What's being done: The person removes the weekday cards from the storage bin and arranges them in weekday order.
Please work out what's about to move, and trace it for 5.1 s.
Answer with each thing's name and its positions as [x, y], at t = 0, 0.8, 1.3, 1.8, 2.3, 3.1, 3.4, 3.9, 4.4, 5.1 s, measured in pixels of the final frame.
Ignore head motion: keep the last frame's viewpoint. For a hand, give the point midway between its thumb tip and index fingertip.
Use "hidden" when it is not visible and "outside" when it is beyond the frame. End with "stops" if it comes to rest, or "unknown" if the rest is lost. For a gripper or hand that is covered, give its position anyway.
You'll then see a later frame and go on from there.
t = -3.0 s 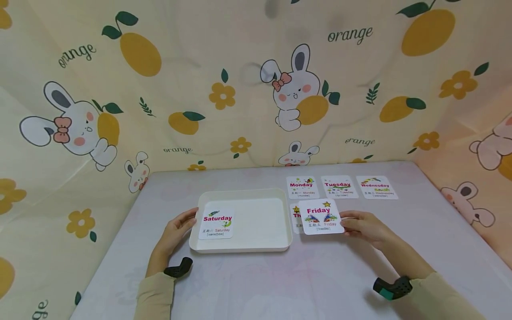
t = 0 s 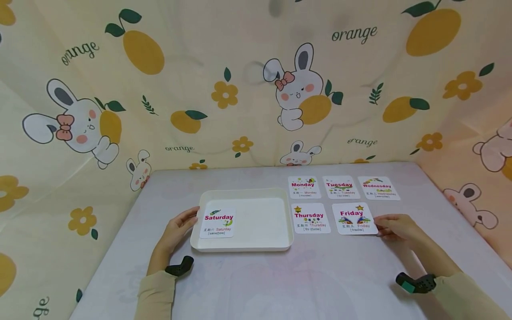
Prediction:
right hand: [378, 222] [376, 221] [357, 220] [338, 225] [325, 226] [300, 224] [292, 224] [276, 225] [263, 223] [247, 224]

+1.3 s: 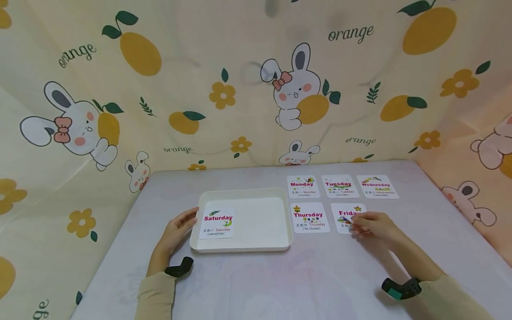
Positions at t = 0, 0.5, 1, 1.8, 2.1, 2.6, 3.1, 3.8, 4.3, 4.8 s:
right hand: [356, 219] [337, 224] [324, 225] [299, 224] [291, 224] [275, 224] [262, 223] [246, 224] [241, 222] [241, 221]

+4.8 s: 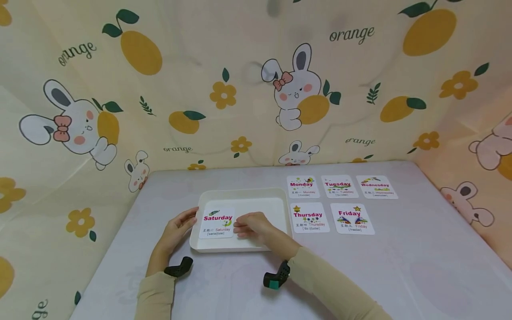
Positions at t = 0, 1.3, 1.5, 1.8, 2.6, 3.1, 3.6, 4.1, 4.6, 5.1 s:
Saturday card: [217, 222] [217, 220] [217, 220] [218, 220] [220, 219] [221, 218] [229, 217] [238, 218] [249, 220] [265, 218]
right hand: [241, 221] [236, 218] [235, 219] [237, 220] [239, 219] [241, 219] [249, 217] [259, 217] [271, 218] [287, 217]

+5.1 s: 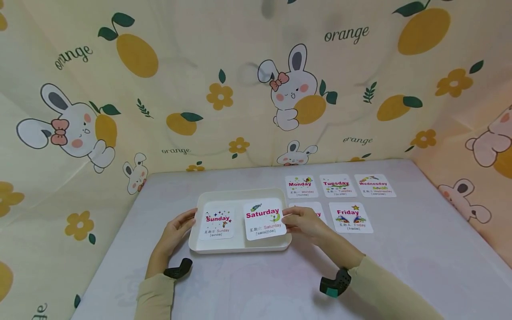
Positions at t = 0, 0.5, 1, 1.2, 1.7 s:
Saturday card: [264, 219] [274, 220] [288, 218] [292, 217] [304, 214]
right hand: [285, 217] [295, 219] [308, 217] [312, 216] [324, 214]

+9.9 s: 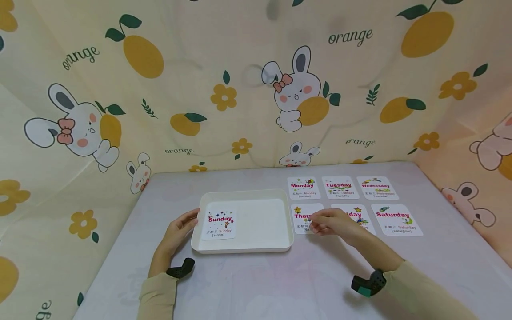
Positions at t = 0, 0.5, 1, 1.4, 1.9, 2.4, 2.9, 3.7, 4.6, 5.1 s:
right hand: [314, 219] [298, 218] [281, 221] [269, 220] [258, 219] [249, 218] [243, 214] [240, 211] [236, 215] [242, 214]

